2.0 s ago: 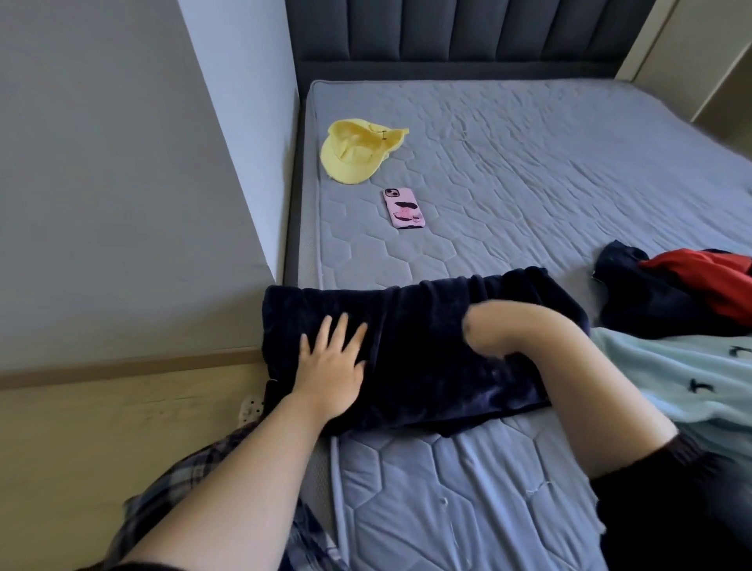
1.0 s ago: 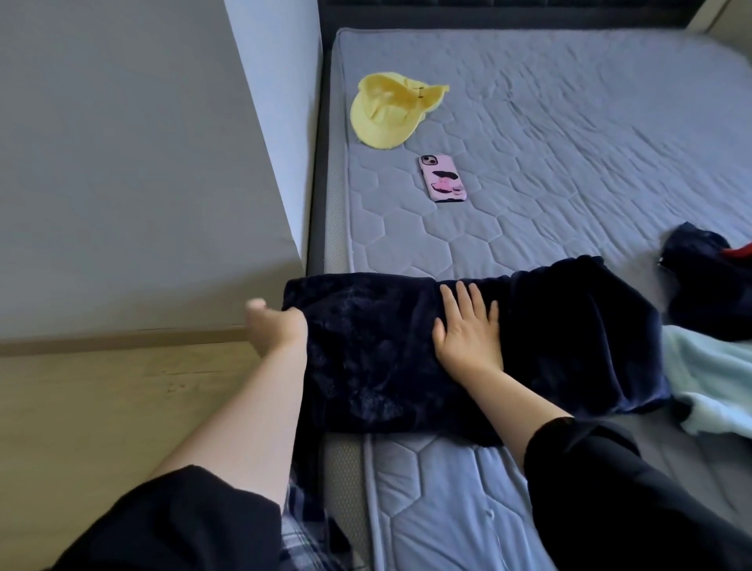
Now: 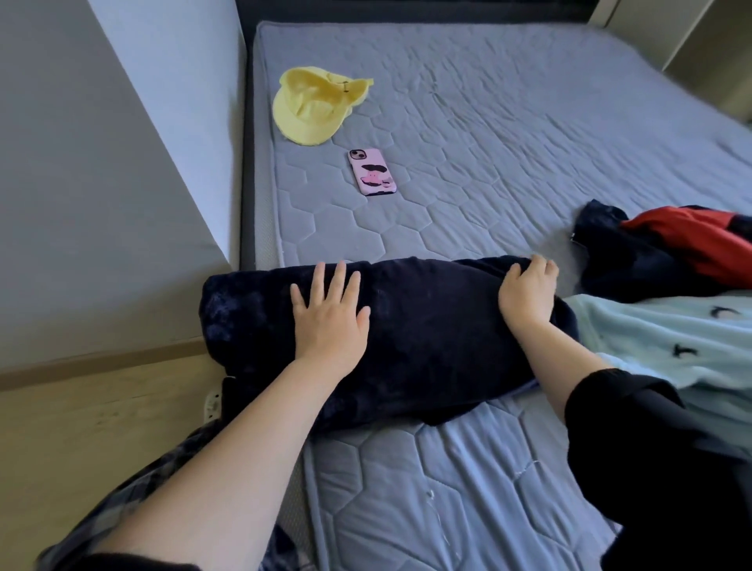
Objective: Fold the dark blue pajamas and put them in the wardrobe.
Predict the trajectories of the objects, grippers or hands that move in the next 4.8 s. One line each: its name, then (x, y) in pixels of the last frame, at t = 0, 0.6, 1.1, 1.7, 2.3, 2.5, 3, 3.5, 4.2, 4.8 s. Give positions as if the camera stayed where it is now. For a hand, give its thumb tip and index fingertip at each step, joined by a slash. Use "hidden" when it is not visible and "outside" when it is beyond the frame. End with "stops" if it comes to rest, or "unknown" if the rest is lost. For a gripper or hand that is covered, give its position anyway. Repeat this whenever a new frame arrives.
dark blue pajamas: (394, 341) (407, 342) (413, 342) (391, 311) (401, 306) (430, 290) (354, 351) (360, 333) (348, 347) (381, 337)
left hand: (364, 304)/(353, 268) (389, 330)/(382, 289) (401, 313)/(393, 280) (436, 336)/(436, 301) (466, 305)/(481, 284) (462, 330)/(475, 308) (239, 282)/(302, 282) (278, 321)/(287, 307) (312, 306)/(307, 276) (393, 357)/(370, 336)
right hand: (520, 264)/(532, 259) (550, 266)/(555, 295) (536, 268)/(530, 295) (517, 282)/(515, 291) (523, 175)/(533, 161) (531, 189)/(540, 170) (331, 325)/(318, 301) (397, 252)/(366, 235) (353, 297)/(353, 260) (389, 300)/(363, 273)

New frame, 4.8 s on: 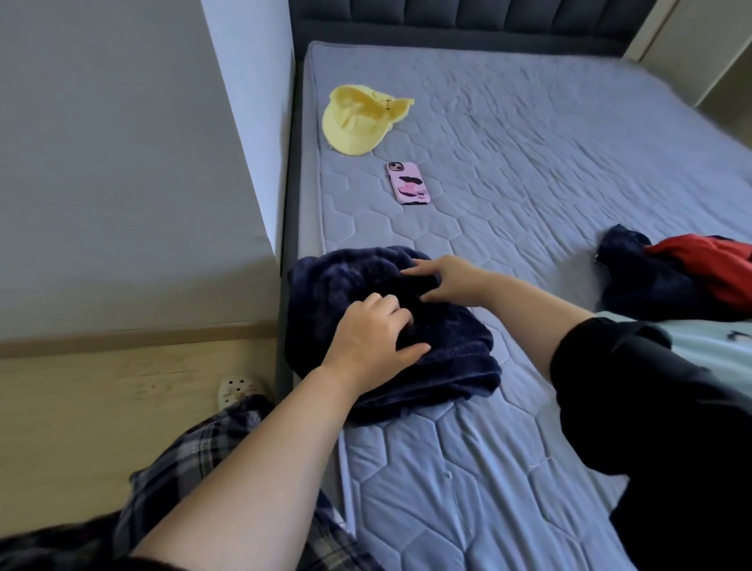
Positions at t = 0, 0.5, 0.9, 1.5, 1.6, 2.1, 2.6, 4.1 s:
dark blue pajamas: (414, 330) (386, 317) (389, 340) (390, 339) (392, 340) (391, 338) (394, 341) (398, 325)
left hand: (425, 346)/(405, 326) (413, 357)/(408, 363) (361, 303)/(352, 272) (338, 330)/(350, 285) (339, 330)/(347, 288) (357, 331)/(348, 294) (354, 330)/(346, 295) (363, 314)/(349, 320)
right hand: (422, 298)/(399, 272) (410, 294)/(391, 271) (414, 300)/(403, 263) (416, 260)/(402, 259) (406, 262)/(397, 267) (440, 240)/(431, 238) (461, 276)/(456, 295) (425, 292)/(430, 261)

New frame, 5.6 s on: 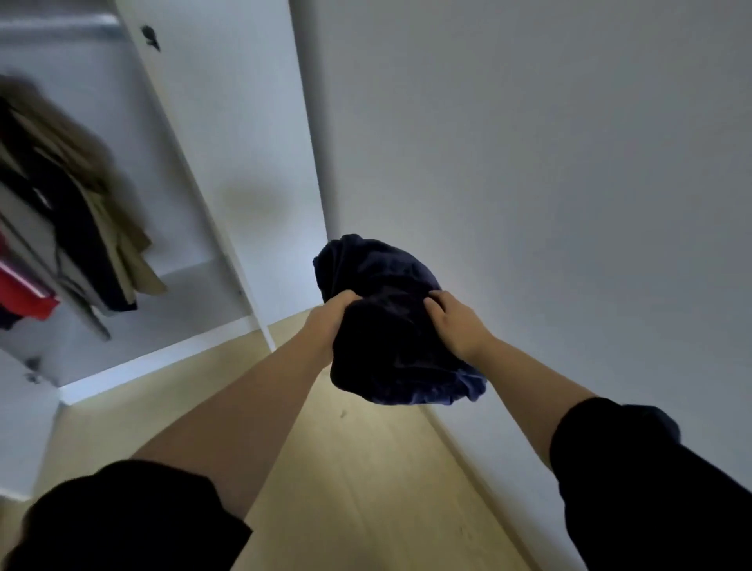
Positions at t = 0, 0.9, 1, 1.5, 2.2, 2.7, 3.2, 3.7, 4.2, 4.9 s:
dark blue pajamas: (390, 324) outside outside (1, 186) outside outside outside outside outside outside
left hand: (365, 301)/(364, 310) outside outside outside outside outside outside outside outside outside
right hand: (426, 298)/(428, 294) outside (25, 183)/(11, 173) (63, 154)/(56, 147) outside outside outside outside outside outside

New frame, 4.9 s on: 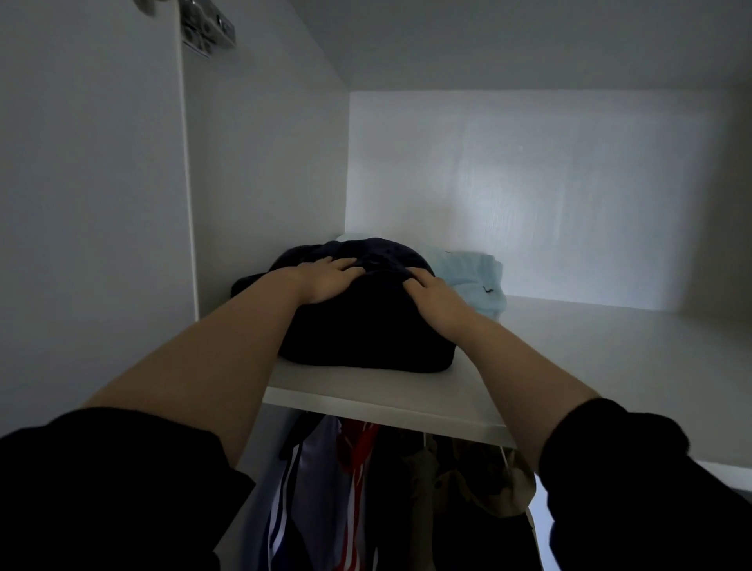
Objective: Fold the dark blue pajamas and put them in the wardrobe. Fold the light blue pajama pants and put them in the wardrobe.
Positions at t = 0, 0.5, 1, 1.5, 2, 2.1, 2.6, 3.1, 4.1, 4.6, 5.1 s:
dark blue pajamas: (362, 312) (361, 308) (336, 277) (336, 277) hidden hidden hidden hidden hidden hidden hidden
left hand: (357, 269)/(356, 260) (359, 263)/(362, 259) (435, 246)/(436, 225) unknown
right hand: (403, 278)/(399, 266) (401, 272)/(397, 261) (497, 278)/(507, 261) unknown

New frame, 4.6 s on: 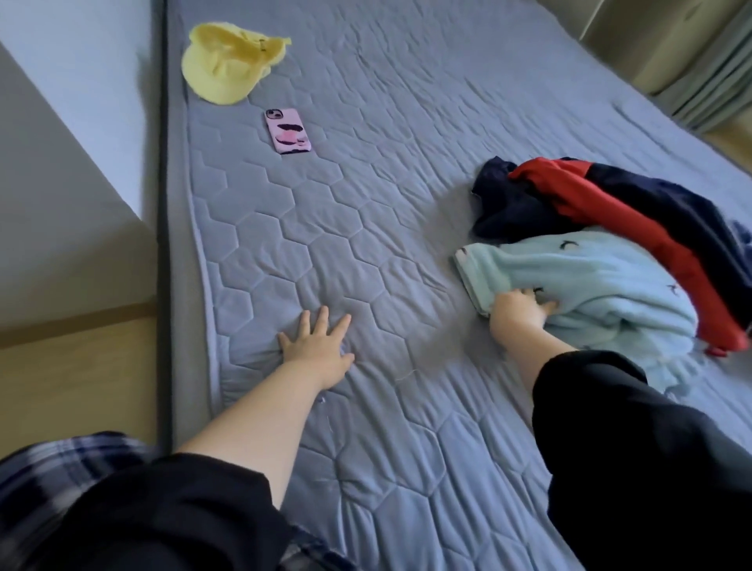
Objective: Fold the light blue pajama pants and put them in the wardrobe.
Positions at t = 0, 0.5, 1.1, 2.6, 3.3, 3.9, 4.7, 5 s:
light blue pajama pants: (599, 294) (504, 281) (498, 293) (260, 262) (266, 282) (241, 281) (226, 274) (228, 266)
left hand: (350, 351)/(346, 311) (260, 277)/(287, 274) (263, 290)/(271, 286) (198, 296)/(231, 305) (271, 321)/(257, 318) (220, 313)/(218, 308) (245, 334)/(241, 351) (251, 309)/(241, 321)
right hand: (501, 316)/(503, 304) (288, 247)/(294, 252) (400, 299)/(402, 279) (304, 189)/(298, 188) (305, 357)/(312, 292) (326, 348)/(299, 328) (301, 315)/(274, 313) (313, 262)/(306, 269)

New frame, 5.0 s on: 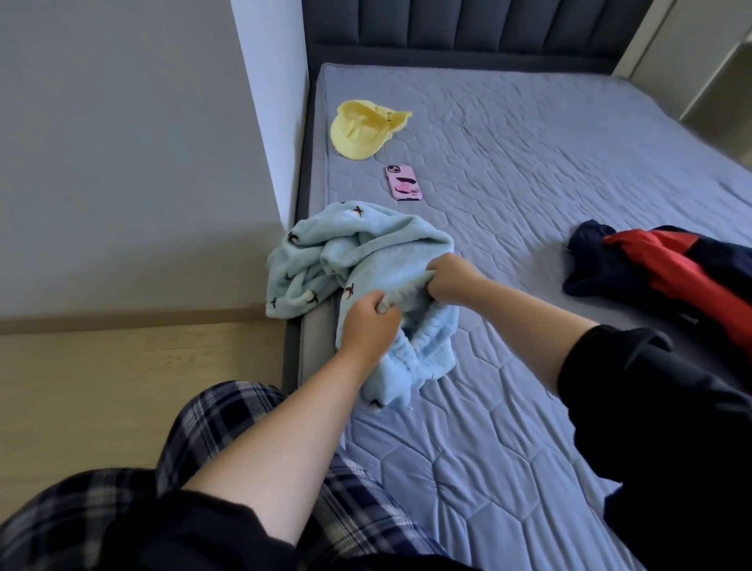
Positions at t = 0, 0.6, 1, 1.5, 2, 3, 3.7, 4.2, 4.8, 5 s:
light blue pajama pants: (376, 277) (382, 147) (368, 103) (353, 128) (381, 168) outside outside outside outside outside
left hand: (389, 313)/(386, 319) outside outside outside (153, 10)/(158, 32) unknown
right hand: (438, 284)/(436, 288) outside outside outside outside unknown

